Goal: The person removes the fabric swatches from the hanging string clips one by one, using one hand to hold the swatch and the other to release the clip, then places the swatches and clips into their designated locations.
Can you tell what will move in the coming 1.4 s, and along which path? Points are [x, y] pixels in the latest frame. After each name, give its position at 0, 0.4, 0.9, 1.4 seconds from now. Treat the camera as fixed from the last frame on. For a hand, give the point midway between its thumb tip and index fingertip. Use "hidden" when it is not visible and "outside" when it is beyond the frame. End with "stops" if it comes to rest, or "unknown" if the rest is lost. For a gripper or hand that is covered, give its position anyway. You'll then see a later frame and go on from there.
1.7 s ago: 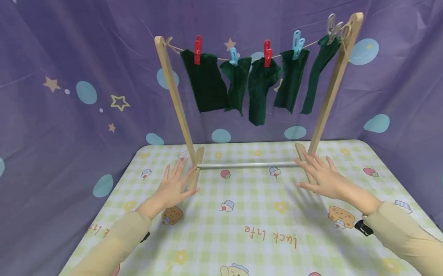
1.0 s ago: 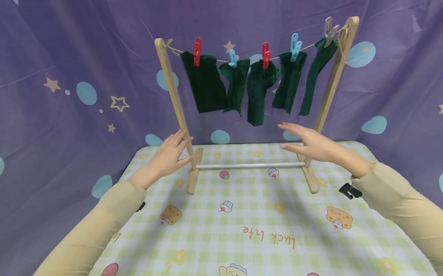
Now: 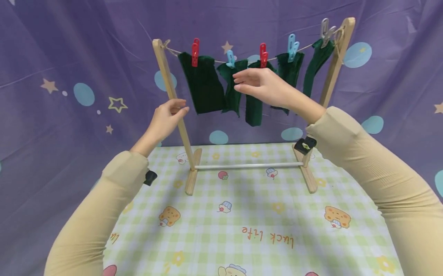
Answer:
right hand: [229, 82] [213, 66] [201, 50] [195, 44]

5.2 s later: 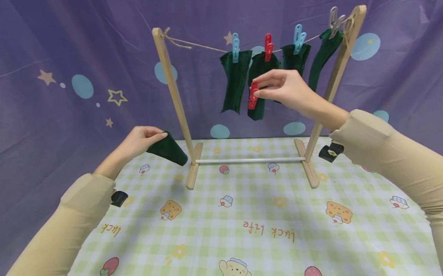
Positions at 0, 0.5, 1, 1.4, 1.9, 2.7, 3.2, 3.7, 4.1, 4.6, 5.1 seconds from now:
dark green fabric swatch: [167, 149] [159, 166] [160, 175] [165, 180] [158, 190] [150, 198] [146, 201] [145, 202] stops
red clothespin: [253, 96] [279, 124] [284, 153] [287, 162] [290, 167] [291, 170] [290, 173] stops
left hand: [161, 135] [152, 153] [151, 164] [153, 171] [147, 185] [134, 196] [128, 201] [125, 206] [127, 202] [137, 185] [154, 167]
right hand: [248, 88] [277, 120] [283, 148] [285, 159] [289, 165] [291, 170] [291, 173] [291, 173] [293, 172] [290, 162] [284, 143]

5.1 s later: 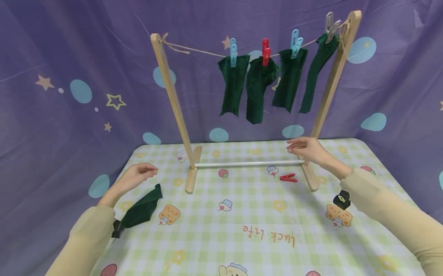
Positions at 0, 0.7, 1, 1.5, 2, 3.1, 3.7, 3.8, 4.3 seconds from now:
left hand: [152, 170] [175, 139] [188, 125] [205, 109] [214, 99] [221, 98] [217, 100] stops
right hand: [283, 146] [270, 117] [262, 102] [251, 77] [244, 53] [228, 43] [228, 44] [228, 44] [230, 48]

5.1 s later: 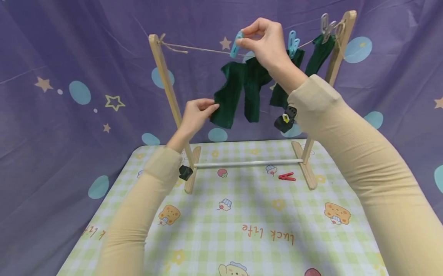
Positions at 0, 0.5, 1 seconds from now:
dark green fabric swatch: [228, 95] [215, 133] [204, 149]
light blue clothespin: [236, 44] [238, 53] [247, 86]
left hand: [213, 104] [205, 121] [196, 136]
right hand: [234, 38] [237, 47] [243, 77]

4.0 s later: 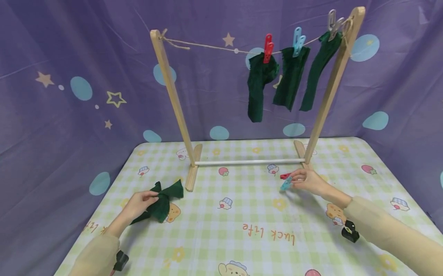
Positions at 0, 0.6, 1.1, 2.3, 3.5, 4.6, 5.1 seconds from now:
light blue clothespin: [286, 184] [288, 187] [289, 188] [291, 193] stops
left hand: [154, 196] [151, 207] [150, 211] [149, 200] [188, 146] [227, 108] [237, 101]
right hand: [286, 181] [287, 183] [290, 185] [292, 181] [286, 130] [279, 73] [277, 54]

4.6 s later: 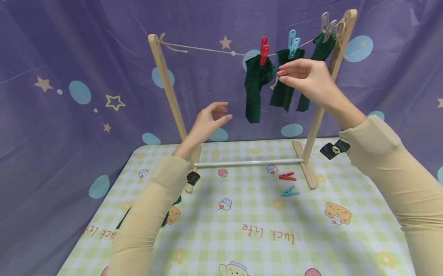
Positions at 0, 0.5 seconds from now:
left hand: [225, 110] [234, 103]
right hand: [275, 74] [272, 56]

